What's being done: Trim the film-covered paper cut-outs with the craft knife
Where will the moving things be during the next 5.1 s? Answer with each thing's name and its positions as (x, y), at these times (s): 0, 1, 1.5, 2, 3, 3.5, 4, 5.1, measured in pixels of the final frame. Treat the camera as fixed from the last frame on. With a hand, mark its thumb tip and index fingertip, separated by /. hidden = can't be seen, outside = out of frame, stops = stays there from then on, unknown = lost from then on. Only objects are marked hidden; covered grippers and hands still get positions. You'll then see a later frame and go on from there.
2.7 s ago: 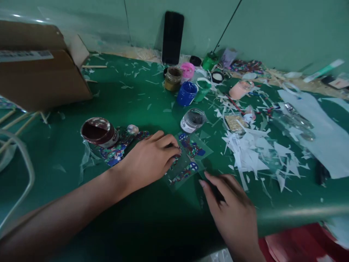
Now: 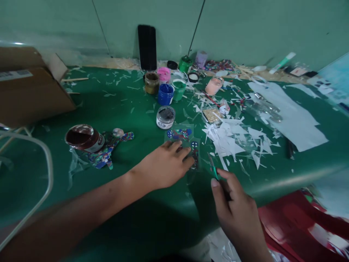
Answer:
green craft knife: (214, 170) (202, 173) (198, 168) (197, 168) (197, 164) hidden hidden (240, 145)
narrow film-covered cut-out with blue round end: (195, 156) (196, 151) (196, 151) (197, 151) (195, 146) (199, 154) hidden (195, 158)
film sheet with wide colourful cut-outs: (179, 137) (181, 134) (181, 134) (181, 134) (180, 135) (180, 138) (179, 141) (168, 136)
left hand: (186, 168)/(190, 159) (185, 159)/(188, 159) (186, 160)/(188, 161) (185, 158)/(185, 163) (184, 152)/(184, 159) (183, 156)/(182, 165) (180, 159)/(182, 167) (187, 167)/(189, 171)
right hand: (213, 180)/(211, 172) (202, 179)/(197, 185) (198, 179)/(198, 179) (201, 180)/(198, 179) (205, 175)/(200, 172) (208, 172)/(202, 174) unknown

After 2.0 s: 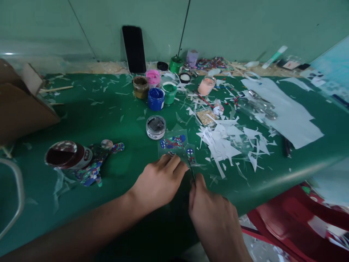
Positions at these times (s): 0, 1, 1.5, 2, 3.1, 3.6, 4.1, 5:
green craft knife: (193, 175) (193, 172) hidden hidden (233, 160) outside hidden hidden
narrow film-covered cut-out with blue round end: (191, 159) (189, 154) (195, 159) hidden (186, 177) outside hidden hidden
film sheet with wide colourful cut-outs: (174, 143) (173, 144) (174, 146) (173, 148) (162, 143) stops
left hand: (179, 169)/(180, 173) (177, 163)/(178, 170) (176, 167)/(176, 178) (174, 170)/(176, 179) (178, 186)/(180, 191) outside unknown
right hand: (198, 189)/(194, 188) (202, 184)/(196, 179) (205, 180)/(198, 182) unknown

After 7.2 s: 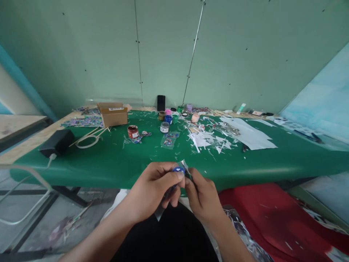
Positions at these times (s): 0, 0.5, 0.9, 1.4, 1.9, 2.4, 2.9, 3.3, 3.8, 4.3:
green craft knife: (189, 175) (190, 178) (191, 179) (206, 172) (214, 157) (221, 155) (214, 174) (208, 177) (226, 166) (268, 159)
narrow film-covered cut-out with blue round end: (172, 186) (171, 190) (171, 189) (192, 170) (195, 167) (186, 166) (179, 164) (182, 164) (184, 171) (227, 161)
left hand: (185, 171)/(184, 188) (185, 176)/(184, 194) (188, 176)/(186, 194) (197, 164)/(192, 182) (203, 171)/(196, 184) (202, 168)/(196, 188) (205, 165)/(199, 188) (204, 167)/(201, 192) (202, 173)/(194, 196) (223, 197)/(227, 197)
right hand: (184, 179)/(185, 188) (185, 181)/(186, 191) (186, 179)/(185, 189) (201, 170)/(193, 167) (206, 159)/(200, 165) (204, 158)/(208, 171) (209, 175)/(200, 169) (208, 177)/(197, 170) (209, 167)/(208, 179) (247, 159)/(249, 169)

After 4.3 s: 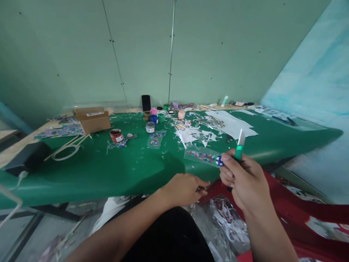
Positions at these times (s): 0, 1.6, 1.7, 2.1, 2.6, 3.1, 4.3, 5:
green craft knife: (239, 150) hidden (224, 157) (209, 162) (203, 173) (192, 175) hidden hidden
narrow film-covered cut-out with blue round end: (205, 156) hidden (193, 161) (180, 170) (165, 169) (162, 167) (162, 169) (162, 174)
clear plastic bag of paper scraps: (224, 222) (222, 229) (222, 229) (215, 228) stops
left hand: (208, 192)/(212, 191) (210, 209)/(206, 214) (202, 214)/(207, 214) (197, 173)/(193, 189) (187, 164)/(190, 184) (186, 166)/(184, 188) (186, 165)/(191, 191) (184, 170)/(185, 190)

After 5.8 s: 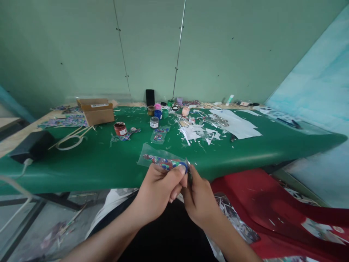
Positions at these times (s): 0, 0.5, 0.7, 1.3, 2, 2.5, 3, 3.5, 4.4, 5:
green craft knife: (190, 175) (191, 178) (194, 175) (216, 162) (192, 172) (191, 172) (189, 173) stops
narrow film-covered cut-out with blue round end: (165, 162) (169, 166) (170, 166) (181, 163) (168, 154) (168, 154) (169, 155) (169, 156) (172, 157) (172, 158)
left hand: (186, 165)/(184, 187) (190, 172)/(184, 197) (192, 174)/(184, 198) (189, 176)/(180, 194) (183, 167)/(181, 186) (185, 166)/(180, 185) (183, 169)/(179, 185) (182, 169)/(179, 187) (184, 167)/(178, 187) (183, 169)/(174, 189)
right hand: (183, 180)/(176, 175) (186, 182)/(176, 178) (187, 178)/(177, 177) (195, 165)/(197, 178) (188, 177)/(185, 185) (188, 176)/(185, 185) (188, 175)/(181, 181) (187, 176)/(180, 180) (188, 176)/(181, 179) (189, 174)/(177, 172)

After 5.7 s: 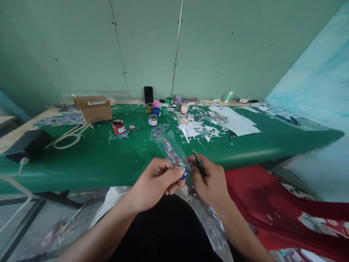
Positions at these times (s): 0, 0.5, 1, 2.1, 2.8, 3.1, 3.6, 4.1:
green craft knife: (200, 165) (209, 159) (184, 156) (180, 171) (180, 173) (177, 174) (174, 174) (173, 173)
narrow film-covered cut-out with blue round end: (174, 156) (183, 159) (175, 192) (165, 206) (165, 202) (165, 197) (166, 189) (169, 179)
left hand: (184, 168)/(177, 188) (184, 162)/(174, 175) (176, 160)/(170, 178) (178, 166)/(169, 185) (177, 166)/(167, 183) (174, 162)/(166, 181) (172, 154)/(164, 173) (171, 151)/(165, 166)
right hand: (192, 166)/(184, 165) (191, 163)/(193, 175) (185, 158)/(185, 179) (184, 172)/(193, 194) (183, 174)/(191, 198) (181, 175)/(189, 198) (177, 176)/(186, 200) (176, 176)/(184, 198)

